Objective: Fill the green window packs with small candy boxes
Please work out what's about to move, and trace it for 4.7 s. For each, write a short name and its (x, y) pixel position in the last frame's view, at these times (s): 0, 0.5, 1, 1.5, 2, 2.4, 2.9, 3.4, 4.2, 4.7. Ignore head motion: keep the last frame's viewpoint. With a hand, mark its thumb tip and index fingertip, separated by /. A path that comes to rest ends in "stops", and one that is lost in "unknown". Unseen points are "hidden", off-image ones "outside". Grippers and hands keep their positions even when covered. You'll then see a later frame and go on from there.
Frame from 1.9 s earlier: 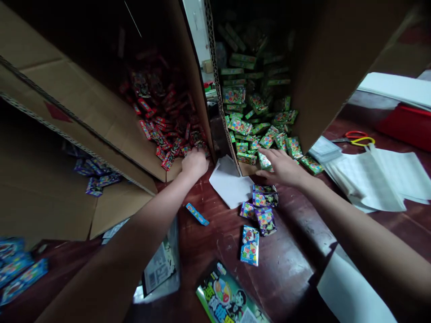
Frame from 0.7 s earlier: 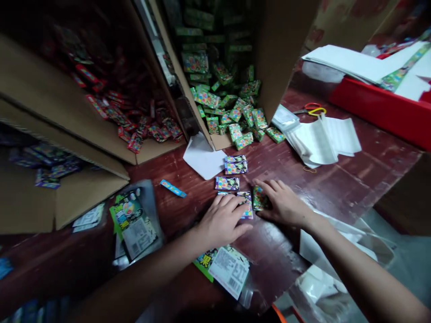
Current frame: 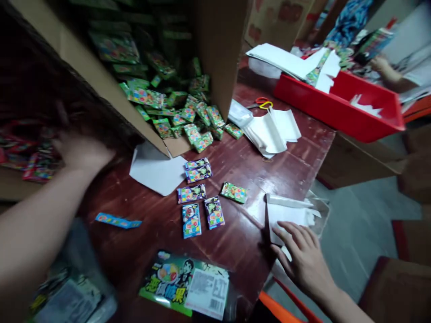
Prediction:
green candy box: (234, 192) (234, 192) (240, 200) (242, 204) (239, 199) (240, 204) (243, 205) (246, 199) (234, 203) (231, 217)
red candy box: hidden (125, 169) (230, 212) (226, 216) (226, 217) (225, 217) (225, 217) (225, 217) hidden hidden
purple candy box: (214, 212) (214, 212) (214, 212) (214, 212) (214, 212) (214, 212) (214, 212) (214, 212) (205, 225) hidden
blue candy box: (191, 220) (191, 220) (191, 220) (191, 220) (191, 220) (191, 220) (191, 220) (191, 220) (192, 238) (185, 240)
green window pack: (187, 284) (187, 284) (187, 284) (187, 284) (187, 284) (187, 284) (197, 298) (196, 316) outside outside
right hand: (276, 245)/(270, 227) (265, 215)/(260, 189) (244, 211)/(231, 190) (242, 224)/(235, 192) (248, 220)/(244, 202) (244, 221)/(232, 195) (249, 225)/(239, 197) (247, 213)/(229, 191) (218, 263)/(197, 225) (189, 271)/(178, 246)

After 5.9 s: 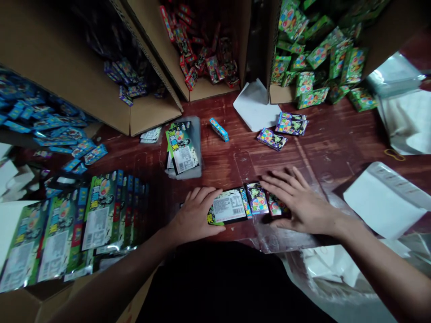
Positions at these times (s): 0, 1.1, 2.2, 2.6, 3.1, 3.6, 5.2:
green candy box: (284, 205) (279, 204) (274, 202) hidden hidden hidden hidden
red candy box: (273, 203) (259, 203) hidden hidden hidden hidden hidden
green window pack: (217, 208) (229, 205) (243, 202) (253, 205) (243, 212) (244, 211) hidden
white sticker sheet: (385, 200) (385, 200) (385, 200) (385, 200) (385, 200) (385, 200) (340, 193)
left hand: (221, 227)/(223, 192) (231, 225)/(236, 190) (242, 217)/(246, 185) (253, 191)/(243, 166) (237, 181)/(239, 177) (241, 178)/(242, 179) unknown
right hand: (269, 227)/(258, 185) (279, 227)/(268, 186) (277, 221)/(269, 189) (273, 190)/(271, 172) (262, 193)/(261, 182) (258, 183)/(257, 184) (380, 176)/(383, 177)

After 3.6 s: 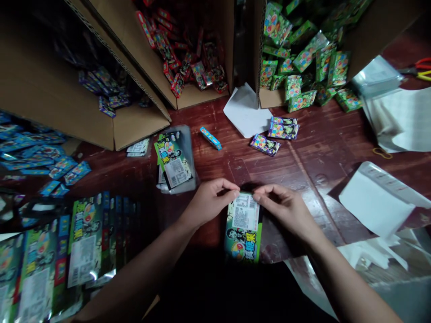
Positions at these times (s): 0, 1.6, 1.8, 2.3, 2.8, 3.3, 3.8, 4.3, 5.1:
green window pack: (244, 227) hidden (257, 213) (257, 213) (257, 213) (257, 213) (257, 213) (244, 234) (224, 243)
white sticker sheet: (379, 199) (338, 197) (307, 204) (307, 196) (313, 178) (309, 195) (312, 198) (311, 208) (311, 208)
right hand: (256, 198)/(255, 197) (373, 179)/(376, 180) (338, 184)/(336, 185) (340, 176)/(330, 177) (345, 160)/(337, 167) (356, 162)/(373, 127) (374, 171)/(427, 130) (259, 204)/(265, 163) (235, 209)/(240, 173)

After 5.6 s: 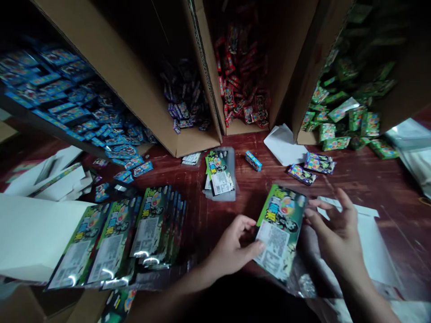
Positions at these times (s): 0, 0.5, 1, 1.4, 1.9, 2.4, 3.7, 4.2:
green window pack: (279, 231) (273, 240) (266, 261) (263, 266) (264, 264) (269, 266) (167, 255) (241, 291)
stack of filled green packs: (159, 224) (159, 224) (159, 224) (159, 224) (159, 224) (159, 224) (174, 259) (245, 307)
left hand: (265, 243)/(258, 224) (269, 258)/(257, 199) (260, 222)/(255, 220) (258, 226)/(259, 225) (261, 229)/(263, 225) (268, 235)/(269, 227) (148, 284)/(163, 273) (218, 317)/(232, 295)
right hand: (305, 213)/(331, 191) (290, 229)/(317, 197) (286, 236)/(304, 208) (281, 234)/(296, 202) (284, 232)/(293, 199) (277, 234)/(272, 227) (162, 226)/(165, 219) (265, 295)/(231, 277)

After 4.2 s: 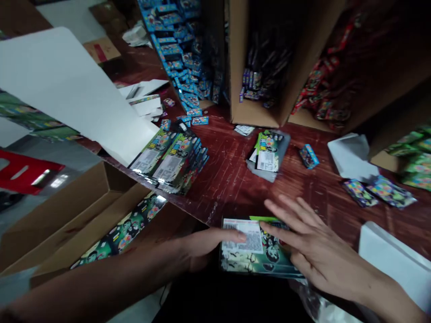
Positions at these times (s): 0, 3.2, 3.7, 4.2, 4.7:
stack of filled green packs: (261, 251) (283, 202) (287, 193) (271, 220) (271, 220)
stack of filled green packs: (179, 161) (179, 161) (179, 161) (179, 161) (180, 198)
white display box: (81, 108) (299, 182) (311, 171) (298, 175) (298, 175)
left hand: (245, 241)/(253, 238) (264, 153)/(269, 156) (263, 214)/(257, 165) (153, 192)/(158, 192) (160, 209)/(171, 207)
right hand: (287, 251)/(264, 223) (282, 220)/(280, 176) (289, 210)/(281, 183) (186, 150)/(198, 130) (181, 184)/(187, 167)

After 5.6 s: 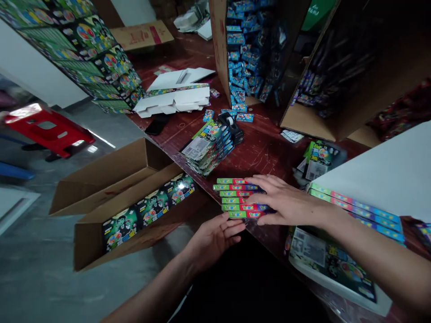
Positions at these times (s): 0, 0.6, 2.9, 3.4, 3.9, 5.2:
stack of filled green packs: (343, 240) (343, 240) (387, 231) (397, 228) (409, 299) (385, 278)
stack of filled green packs: (244, 198) (243, 199) hidden outside (421, 209) (351, 209)
left hand: (229, 213)/(237, 214) (230, 228)/(218, 207) (349, 255)/(358, 250) (340, 236)/(380, 200) (350, 289)/(372, 265) (342, 313)/(357, 258)

